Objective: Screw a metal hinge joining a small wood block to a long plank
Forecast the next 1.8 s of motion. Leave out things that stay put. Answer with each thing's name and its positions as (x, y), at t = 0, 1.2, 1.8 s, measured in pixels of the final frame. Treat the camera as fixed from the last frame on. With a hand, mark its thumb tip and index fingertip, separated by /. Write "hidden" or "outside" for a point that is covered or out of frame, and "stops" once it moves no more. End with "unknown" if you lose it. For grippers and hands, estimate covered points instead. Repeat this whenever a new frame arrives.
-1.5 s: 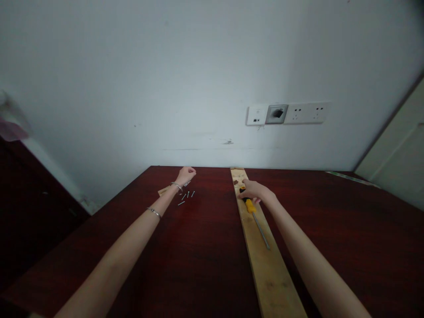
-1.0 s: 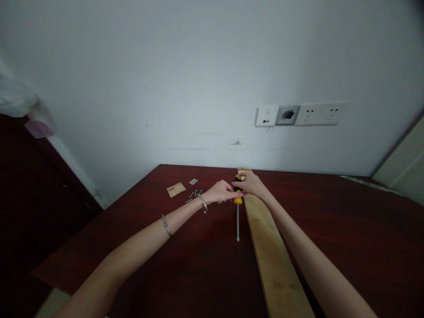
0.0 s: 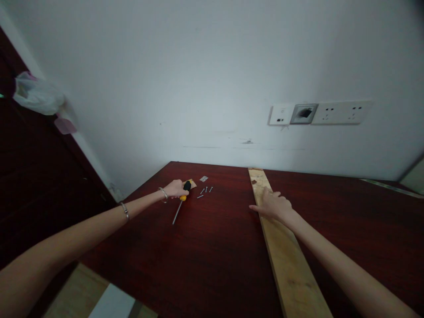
yellow and black screwdriver: (183, 199) (182, 209) (182, 209)
left hand: (188, 194)/(181, 197) (183, 204)/(177, 209) (188, 207)/(180, 209)

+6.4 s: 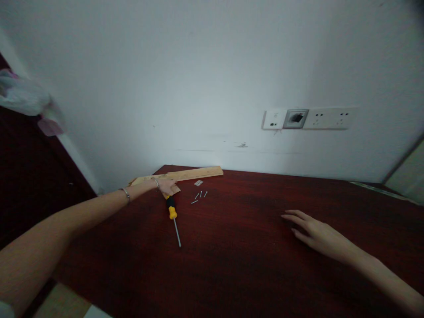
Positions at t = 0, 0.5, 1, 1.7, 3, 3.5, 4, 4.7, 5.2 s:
yellow and black screwdriver: (173, 215) (173, 215) (151, 230) (158, 222) stops
right hand: (293, 228)/(281, 217) (290, 227)/(280, 216) (291, 227)/(281, 215) (295, 229)/(285, 218) (276, 211)/(269, 206) (276, 211)/(269, 206) (274, 206)/(272, 192) (269, 202)/(270, 196) unknown

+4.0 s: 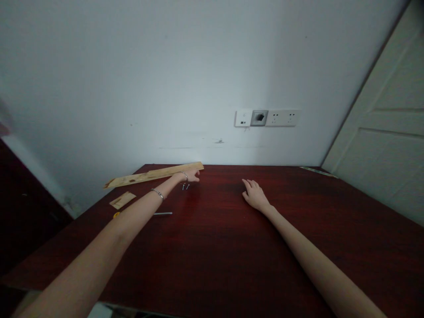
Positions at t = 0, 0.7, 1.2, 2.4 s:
left hand: (200, 180)/(200, 177) (225, 189)/(217, 180) (224, 189)/(218, 180) unknown

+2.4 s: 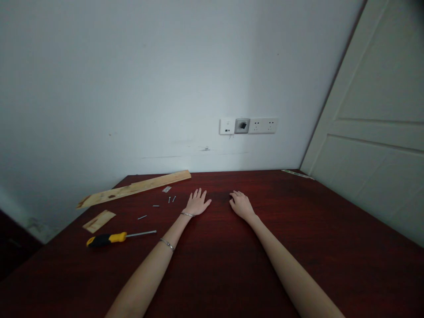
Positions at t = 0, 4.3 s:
right hand: (232, 199)/(230, 195) (182, 181)/(182, 179)

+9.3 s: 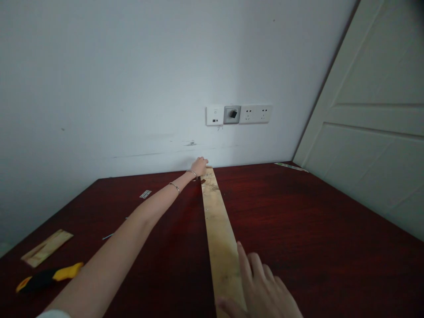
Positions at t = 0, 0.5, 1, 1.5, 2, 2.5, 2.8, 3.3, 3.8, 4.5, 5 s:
small wood block: (47, 248) (47, 248) (47, 248) (47, 248) (47, 248) (47, 248) (47, 248) (47, 248) (47, 253) (47, 247) (96, 201)
left hand: (205, 168)/(208, 165) (204, 197)/(207, 195) (207, 227)/(213, 208) (214, 228)/(217, 210) (217, 221)/(221, 212) (211, 222)/(216, 208) (195, 213)/(195, 191) (109, 209)/(118, 204) (42, 260)/(37, 251) (43, 260)/(28, 267) (86, 212)/(92, 207)
right hand: (227, 289)/(235, 251) (232, 209)/(230, 202) (224, 211)/(222, 209) (228, 211)/(224, 208) (229, 208)/(224, 206) (229, 209)/(224, 206) (228, 202)/(228, 194) (162, 220)/(158, 218) (99, 244)/(96, 239) (113, 235)/(105, 230) (144, 208)/(142, 186)

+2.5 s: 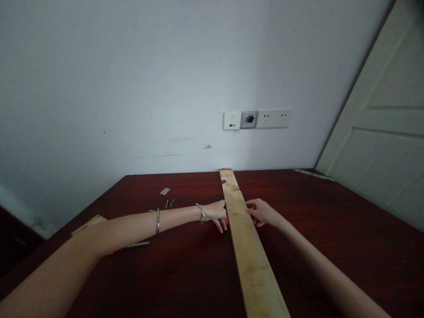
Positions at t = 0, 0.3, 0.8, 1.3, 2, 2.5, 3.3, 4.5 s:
long wooden plank: (242, 229) (238, 221) stops
small wood block: (90, 225) (90, 225) (90, 225) (90, 231) (91, 226) (131, 190) (199, 199) (217, 208)
left hand: (229, 221)/(233, 208) (214, 209)/(213, 189) (139, 199)/(146, 196) (87, 237)/(82, 229) (87, 236)/(76, 240) (122, 199)/(126, 196) (188, 208)/(197, 193) (215, 221)/(216, 203)
right hand: (246, 210)/(241, 207) (246, 203)/(245, 196) (185, 213)/(181, 210) (133, 227)/(129, 223) (143, 221)/(136, 217) (169, 200)/(168, 180) (210, 213)/(208, 192) (227, 220)/(222, 196)

